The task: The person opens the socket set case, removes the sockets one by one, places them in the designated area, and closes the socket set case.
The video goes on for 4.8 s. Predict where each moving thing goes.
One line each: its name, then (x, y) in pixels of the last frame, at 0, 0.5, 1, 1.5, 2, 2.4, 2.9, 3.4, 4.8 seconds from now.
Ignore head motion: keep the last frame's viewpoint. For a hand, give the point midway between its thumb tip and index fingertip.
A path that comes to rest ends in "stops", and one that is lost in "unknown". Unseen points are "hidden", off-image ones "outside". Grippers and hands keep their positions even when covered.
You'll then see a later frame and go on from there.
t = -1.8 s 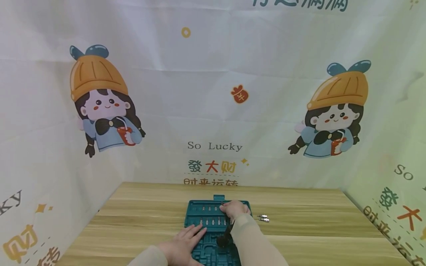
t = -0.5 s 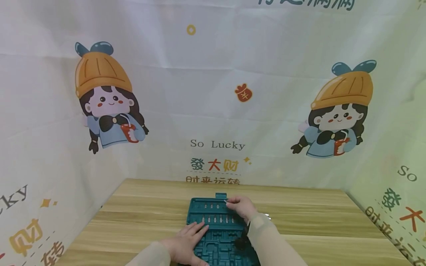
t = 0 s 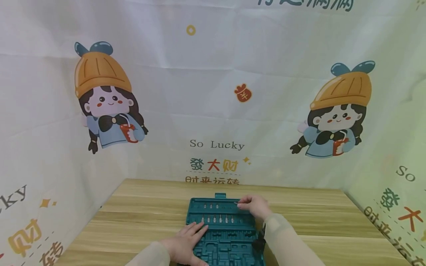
small silver bit socket: (238, 202) (257, 208) (265, 217) (265, 221) stops
right hand: (232, 200) (250, 204) (257, 214) (259, 216) (252, 207) (229, 197) (214, 198) stops

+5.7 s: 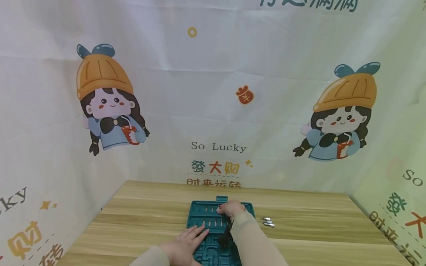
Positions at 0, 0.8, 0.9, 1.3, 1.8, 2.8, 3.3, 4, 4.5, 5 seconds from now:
small silver bit socket: (218, 209) (219, 205) (219, 204) (222, 203) (230, 205) (265, 218) (272, 227) (269, 229) (270, 230) (270, 232)
right hand: (213, 203) (213, 201) (213, 201) (216, 199) (224, 202) (259, 214) (263, 220) (262, 220) (242, 203) (220, 194)

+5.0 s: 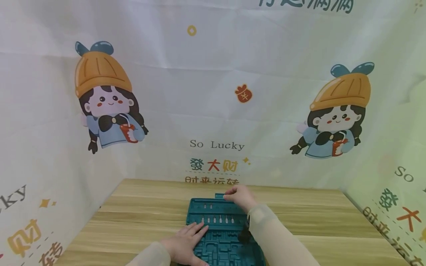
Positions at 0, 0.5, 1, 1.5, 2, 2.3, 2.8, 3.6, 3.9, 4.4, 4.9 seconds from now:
small silver bit socket: (211, 206) (211, 206) (211, 206) (211, 207) (211, 207) (212, 206) (211, 205) (212, 202) (214, 198) (224, 194) (241, 201)
right hand: (218, 191) (207, 191) (205, 196) (206, 200) (206, 201) (206, 200) (206, 200) (207, 197) (207, 194) (218, 192) (235, 197)

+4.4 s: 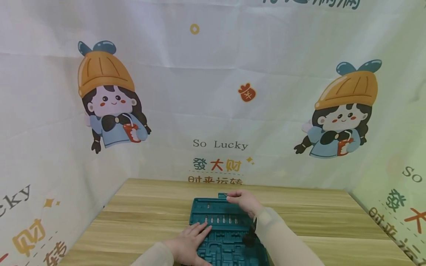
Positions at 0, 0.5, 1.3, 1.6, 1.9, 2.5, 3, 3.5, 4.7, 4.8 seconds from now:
small silver bit socket: (227, 194) (245, 201) (271, 229) (271, 229) (269, 228) (269, 224) stops
right hand: (221, 192) (238, 197) (264, 221) (264, 223) (263, 221) (260, 212) (236, 192) (212, 187) (205, 201) (204, 200)

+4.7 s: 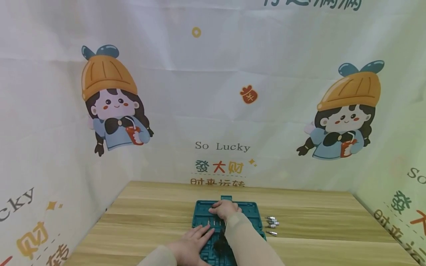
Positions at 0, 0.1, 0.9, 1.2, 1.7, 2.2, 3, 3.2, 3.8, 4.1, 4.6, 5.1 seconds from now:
small silver bit socket: (210, 210) (211, 210) (211, 209) (211, 209) (211, 207) (211, 205) (216, 199) (221, 200) (247, 208) (260, 216) (275, 235) (273, 236)
teal socket set case: (226, 233) (226, 233) (226, 233) (226, 233) (226, 233) (226, 233) (226, 233) (226, 233) (226, 224) (227, 221) (226, 217) (225, 214)
right hand: (207, 203) (207, 202) (206, 202) (206, 202) (206, 202) (206, 200) (211, 195) (216, 197) (241, 204) (254, 212) (267, 228) (268, 230)

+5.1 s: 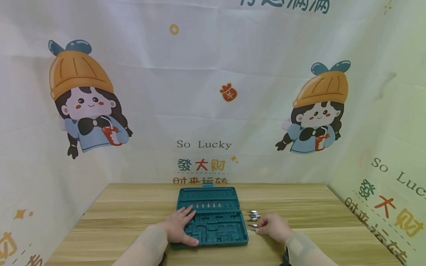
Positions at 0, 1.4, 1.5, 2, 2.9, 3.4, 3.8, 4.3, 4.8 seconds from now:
right hand: (250, 224) (239, 208) (230, 201) (212, 191) (213, 199) stops

